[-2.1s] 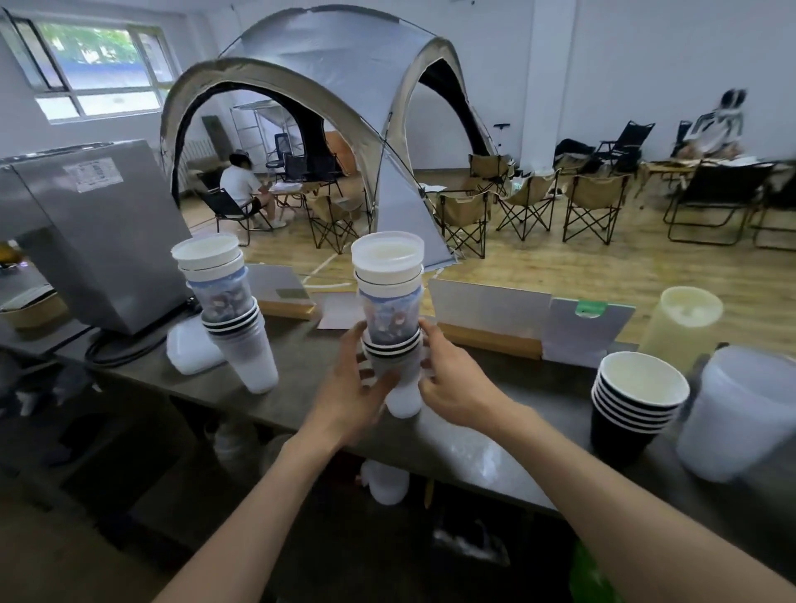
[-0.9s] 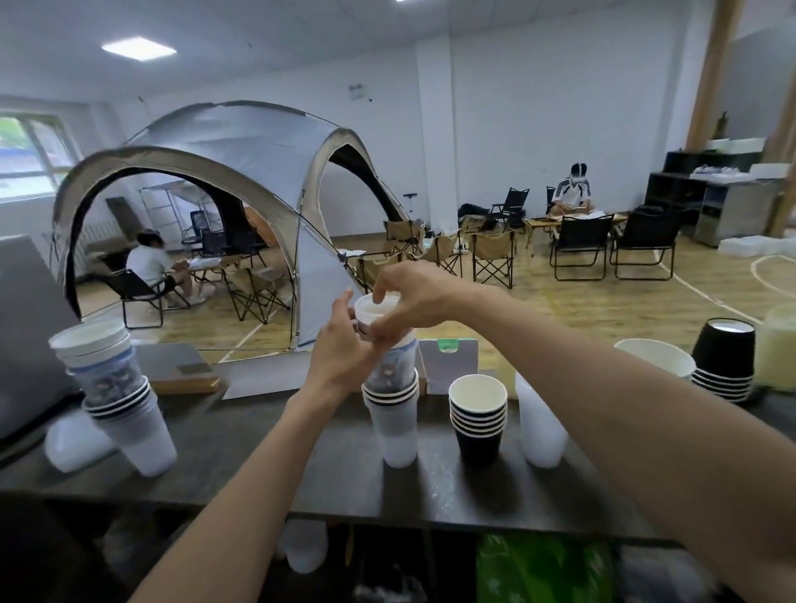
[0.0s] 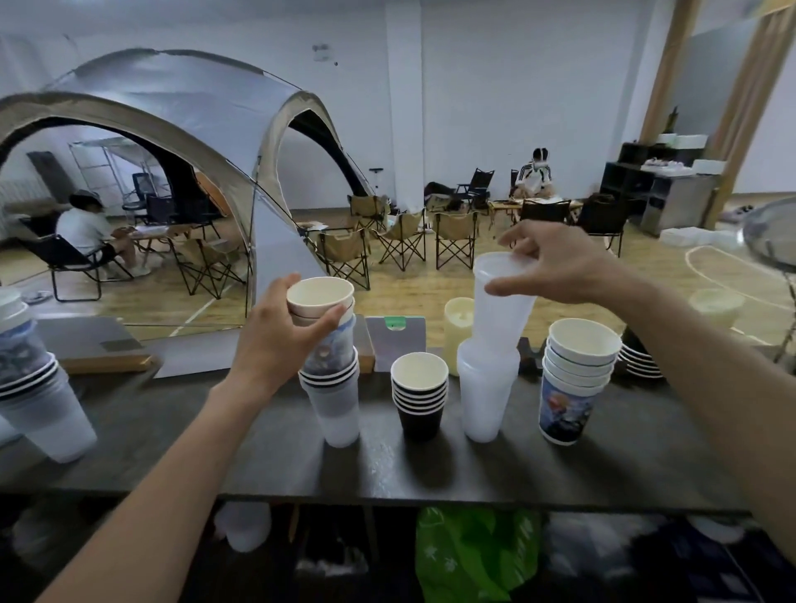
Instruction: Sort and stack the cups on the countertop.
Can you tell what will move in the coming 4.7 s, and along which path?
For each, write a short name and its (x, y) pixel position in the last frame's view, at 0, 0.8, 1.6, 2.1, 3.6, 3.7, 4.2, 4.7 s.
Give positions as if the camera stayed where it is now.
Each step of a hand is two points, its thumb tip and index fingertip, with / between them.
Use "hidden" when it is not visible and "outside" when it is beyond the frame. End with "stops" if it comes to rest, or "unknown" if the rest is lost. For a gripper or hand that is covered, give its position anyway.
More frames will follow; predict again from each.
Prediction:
pair of blue printed paper cups: (326, 328) (327, 320) (339, 307) (553, 239) (551, 340) stops
translucent plastic cup: hidden hidden (353, 341) (353, 341) (360, 300) (423, 273) (480, 352) hidden
left hand: (340, 307)/(297, 275) (349, 330)/(296, 272) (361, 344)/(301, 262) (363, 343)/(347, 281) (366, 389)/(323, 311) (367, 391)/(326, 313) (367, 389)/(332, 315) (367, 403)/(325, 329)
right hand: (487, 292)/(498, 247) (337, 345)/(323, 264) (328, 313)/(341, 252) (539, 225)/(556, 164) (344, 289)/(361, 238) (397, 255)/(409, 203) (454, 365)/(467, 318) (324, 393)/(339, 339)

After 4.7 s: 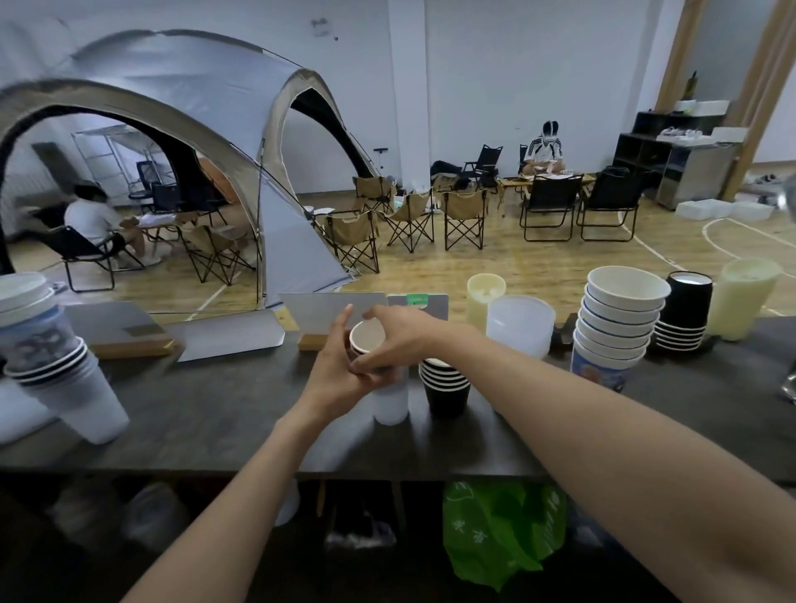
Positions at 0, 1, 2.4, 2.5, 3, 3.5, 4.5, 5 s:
few black paper cups: (369, 341) (441, 347) hidden hidden hidden hidden hidden hidden
translucent plastic cup: (389, 400) (380, 382) (529, 312) (529, 312) hidden hidden hidden hidden
translucent plastic cup: (19, 291) (19, 291) (19, 291) (19, 291) (19, 291) (19, 291) (345, 256) (355, 257)
pair of blue printed paper cups: (35, 332) (35, 332) (35, 332) (35, 332) (35, 332) (35, 332) (353, 303) (370, 295)
few black paper cups: (50, 364) (50, 364) (50, 364) (50, 364) (50, 364) (50, 364) (357, 341) (373, 337)
translucent plastic cup: (82, 405) (82, 405) (82, 405) (82, 405) (82, 405) (82, 405) (367, 383) (380, 382)
left hand: (396, 379)/(350, 307) (395, 379)/(355, 316) (545, 323)/(513, 257) (512, 294)/(492, 254) (230, 385)/(196, 367) (47, 388)/outside (363, 352)/(342, 319) (375, 296)/(323, 255)
right hand: (354, 370)/(365, 317) (422, 369)/(426, 313) (554, 261)/(528, 244) (517, 260)/(496, 243) (294, 365)/(285, 312) (73, 398)/(94, 335) (371, 386)/(381, 312) (345, 247)/(370, 205)

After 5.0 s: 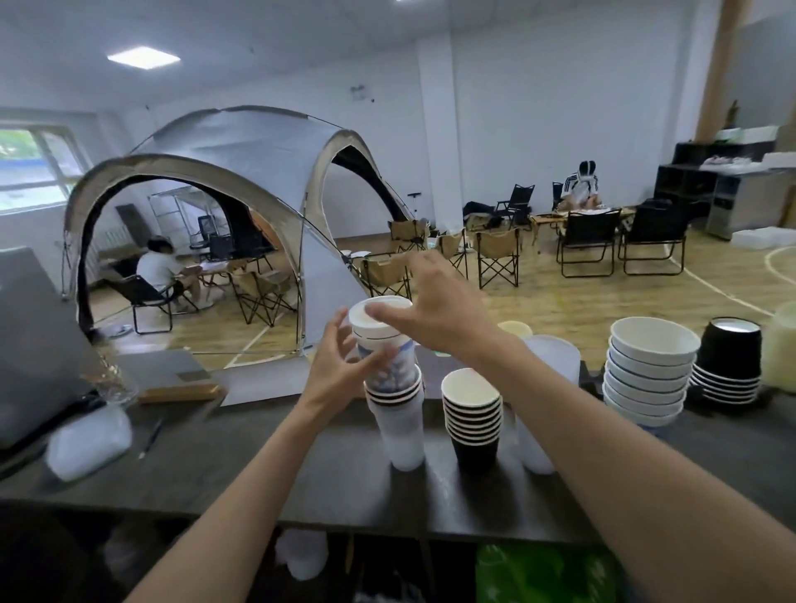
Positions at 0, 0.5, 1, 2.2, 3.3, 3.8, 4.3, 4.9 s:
translucent plastic cup: (378, 316) (391, 283) (546, 313) hidden hidden hidden hidden hidden
pair of blue printed paper cups: (389, 362) (389, 362) (389, 362) (475, 246) (660, 316) stops
translucent plastic cup: hidden hidden hidden (390, 354) (390, 354) (421, 301) (539, 313) hidden
left hand: (397, 352)/(351, 311) (401, 333)/(374, 303) (400, 336)/(372, 302) (407, 354)/(371, 308) (418, 387)/(374, 324) (414, 417)/(375, 344) (421, 423)/(379, 350) (411, 424)/(381, 361)
right hand: (368, 309)/(391, 268) (373, 271)/(394, 232) (526, 304)/(541, 259) (460, 223)/(488, 169) (489, 290)/(504, 241) (397, 301)/(424, 241) (517, 320)/(542, 278) (494, 367)/(516, 295)

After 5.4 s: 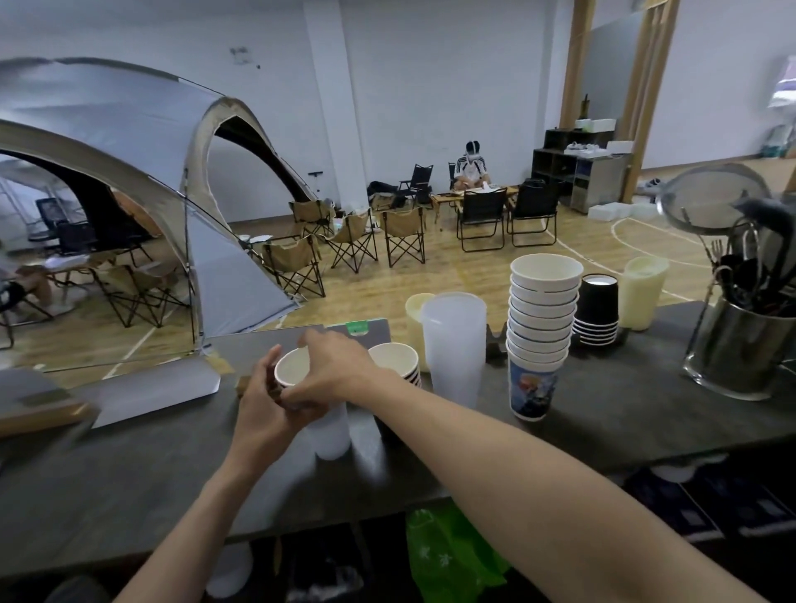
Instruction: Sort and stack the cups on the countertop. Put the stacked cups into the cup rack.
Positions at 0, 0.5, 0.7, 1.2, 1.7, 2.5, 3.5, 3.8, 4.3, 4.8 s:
few black paper cups: (298, 370) (364, 307) (379, 342) hidden hidden hidden hidden hidden hidden hidden
translucent plastic cup: (328, 433) (328, 433) (328, 433) (308, 414) (321, 272) (465, 251) hidden hidden hidden hidden
stack of blue printed paper cups: (539, 339) (539, 339) (539, 339) (539, 339) (539, 339) (539, 339) (539, 339) (539, 339) (539, 339) (606, 279)
left hand: (325, 415)/(282, 353) (333, 409)/(289, 347) (332, 406)/(288, 346) (335, 421)/(298, 357) (344, 256)/(302, 196) (464, 242)/(418, 194) (552, 269)/(513, 239) (552, 282)/(527, 279) (586, 276)/(553, 244) (568, 238)/(548, 243)
right hand: (286, 394)/(307, 351) (334, 307)/(344, 255) (355, 352)/(358, 298) (321, 395)/(320, 334) (344, 217)/(356, 207) (476, 223)/(479, 201) (560, 248)/(547, 252) (565, 257)/(548, 261) (579, 335)/(568, 318) (548, 382)/(554, 347)

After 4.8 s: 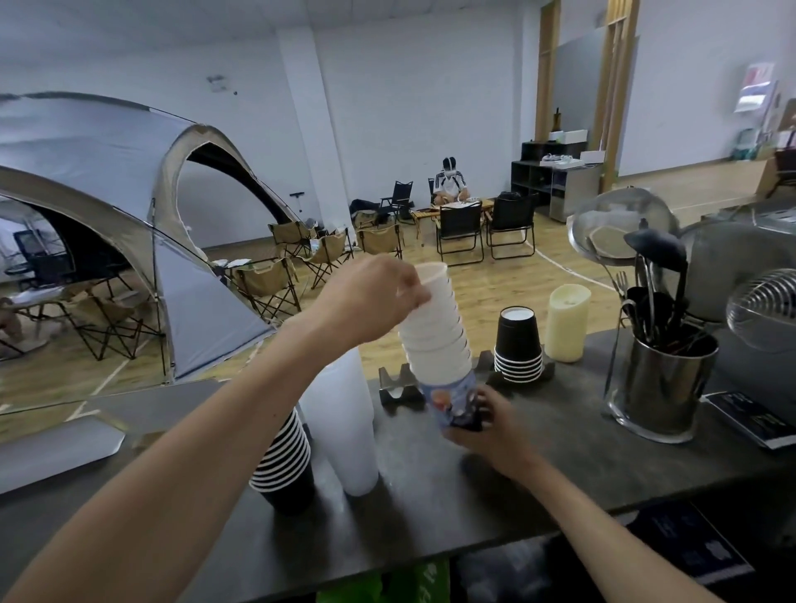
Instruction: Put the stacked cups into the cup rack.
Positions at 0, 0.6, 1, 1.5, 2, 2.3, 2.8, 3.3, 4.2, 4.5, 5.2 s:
stack of blue printed paper cups: (439, 348) (490, 153) (412, 284) (400, 319) (402, 328) stops
stack of translucent plastic cups: (343, 420) (343, 420) (343, 420) (343, 420) (343, 420) (343, 420) (343, 420) (341, 409) (493, 272) (465, 298) (461, 321)
left hand: (432, 290)/(418, 293) (436, 264)/(435, 232) (423, 374)/(415, 349) (420, 405)/(403, 382) (420, 415)/(403, 390) (417, 412)/(391, 389) (446, 452)/(439, 394) (294, 405)/(310, 365) (469, 371)/(469, 351) (462, 389)/(463, 370) (466, 402)/(453, 380)
right hand: (445, 437)/(457, 396) (524, 90)/(543, 81) (403, 241)/(414, 212) (389, 287)/(393, 257) (394, 301)/(399, 268) (392, 301)/(404, 258) (429, 313)/(430, 294) (356, 489)/(355, 434) (495, 235)/(511, 179) (462, 266)/(464, 223) (455, 289)/(454, 251)

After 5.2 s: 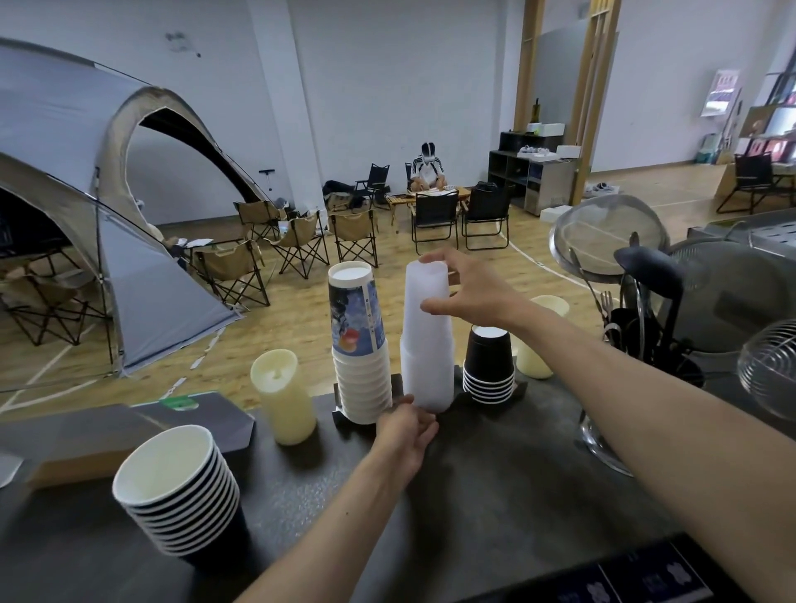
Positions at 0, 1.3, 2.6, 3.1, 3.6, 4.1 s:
stack of black paper cups: (184, 496) (206, 498) (533, 290) (495, 275) (490, 307) (490, 324)
left hand: (429, 428)/(416, 401) (181, 466)/(173, 451) (494, 357)/(498, 334) (494, 356)/(502, 329) (506, 378)/(501, 355) (498, 392)/(493, 362)
right hand: (420, 305)/(421, 258) (244, 551)/(256, 449) (549, 291)/(589, 222) (492, 252)/(509, 215) (486, 284)/(497, 252) (485, 306)/(495, 275)

